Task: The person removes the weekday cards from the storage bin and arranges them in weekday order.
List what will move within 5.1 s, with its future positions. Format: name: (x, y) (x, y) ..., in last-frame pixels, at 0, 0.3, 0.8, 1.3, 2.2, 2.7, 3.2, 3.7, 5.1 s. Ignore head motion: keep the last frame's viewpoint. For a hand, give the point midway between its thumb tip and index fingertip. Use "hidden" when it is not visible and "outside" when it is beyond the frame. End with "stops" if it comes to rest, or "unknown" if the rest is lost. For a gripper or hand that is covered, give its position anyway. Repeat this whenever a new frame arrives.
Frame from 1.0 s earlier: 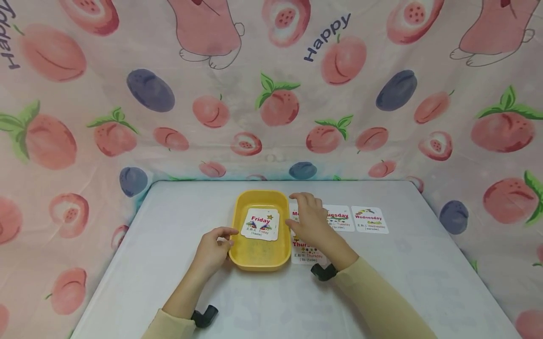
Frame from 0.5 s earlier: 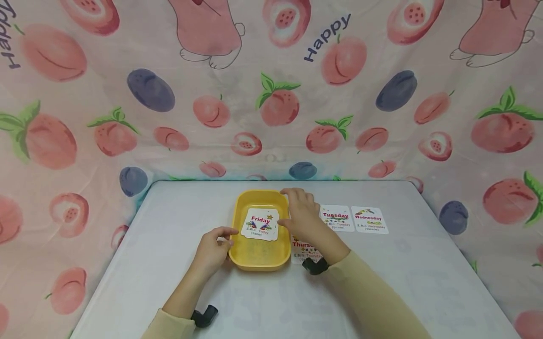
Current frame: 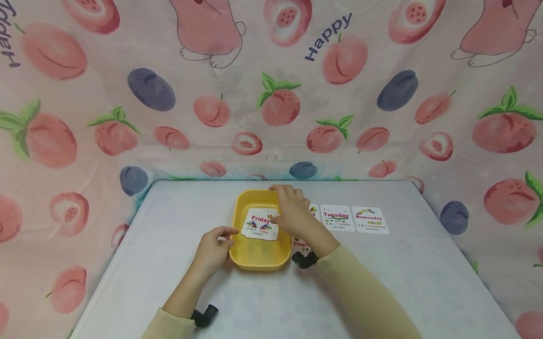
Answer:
right hand: (271, 203) (263, 203) (254, 207) (252, 211) (257, 219) (256, 220) (256, 215) (255, 213) (261, 208)

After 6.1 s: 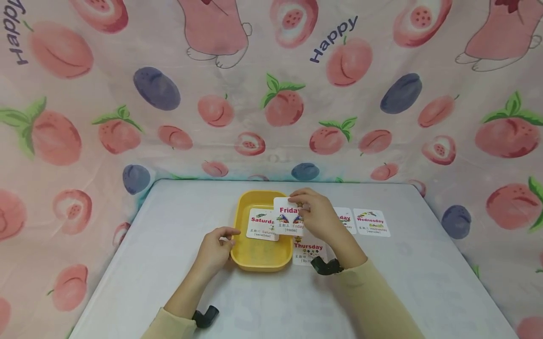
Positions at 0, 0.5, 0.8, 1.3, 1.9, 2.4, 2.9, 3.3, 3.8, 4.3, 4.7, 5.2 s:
Friday card: (289, 217) (314, 224) (325, 229) (341, 241) (348, 250) (346, 251) stops
right hand: (295, 205) (318, 212) (330, 218) (344, 229) (350, 239) (348, 242) (348, 242) (348, 239) (343, 232) (334, 226) (326, 220) (317, 214)

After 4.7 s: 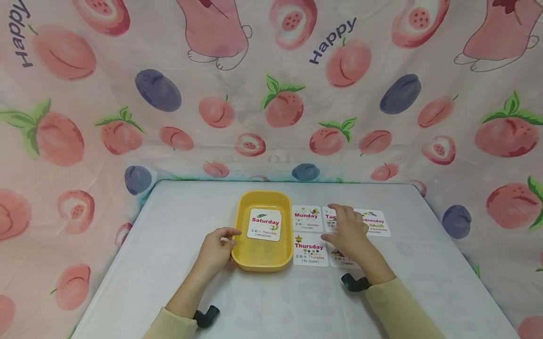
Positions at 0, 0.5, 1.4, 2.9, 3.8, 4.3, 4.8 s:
Saturday card: (265, 225) (265, 225) (265, 225) (265, 225) (256, 220) stops
right hand: (327, 220) (317, 214) (293, 206) (259, 213) stops

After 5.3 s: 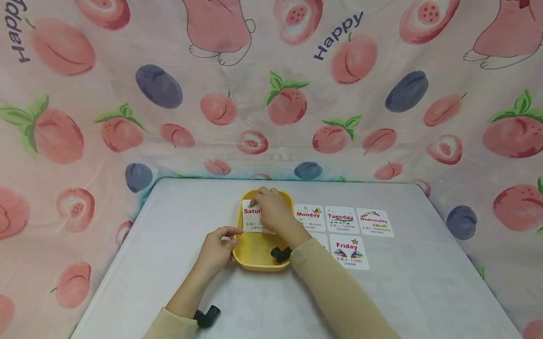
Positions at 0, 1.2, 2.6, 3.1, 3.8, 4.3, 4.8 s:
Saturday card: (256, 217) (267, 208) (329, 227) (352, 237) (374, 246) (385, 252) (385, 253)
right hand: (260, 210) (270, 199) (332, 215) (354, 224) (374, 232) (383, 238) (384, 240)

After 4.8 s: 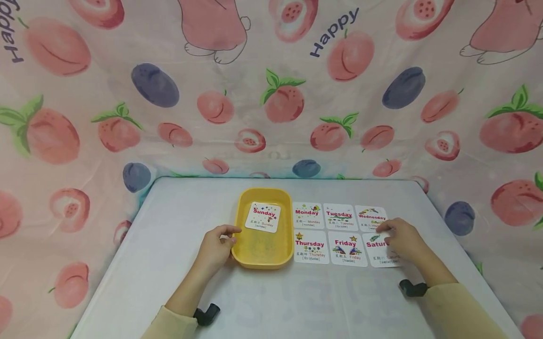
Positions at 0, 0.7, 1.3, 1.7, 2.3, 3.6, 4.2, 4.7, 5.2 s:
right hand: (383, 237) (382, 237) (375, 226) (360, 218) (338, 210) (284, 196) (264, 200) (256, 207) (260, 211)

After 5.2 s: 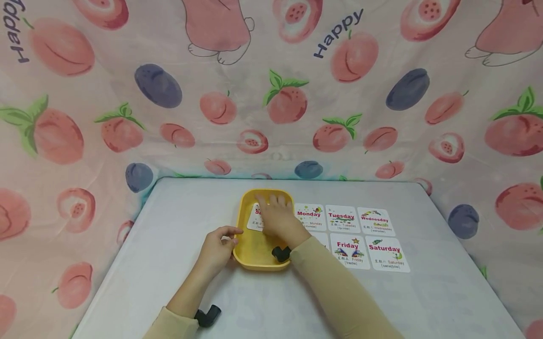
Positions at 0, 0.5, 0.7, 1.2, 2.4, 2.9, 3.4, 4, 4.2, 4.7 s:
Sunday card: (257, 218) (258, 218) (259, 218) (258, 220) (258, 217) (258, 216) (258, 214) (258, 211) (257, 209) (255, 204)
right hand: (261, 212) (264, 213) (264, 214) (262, 216) (262, 211) (261, 208) (261, 204) (263, 203) (263, 201) (263, 194)

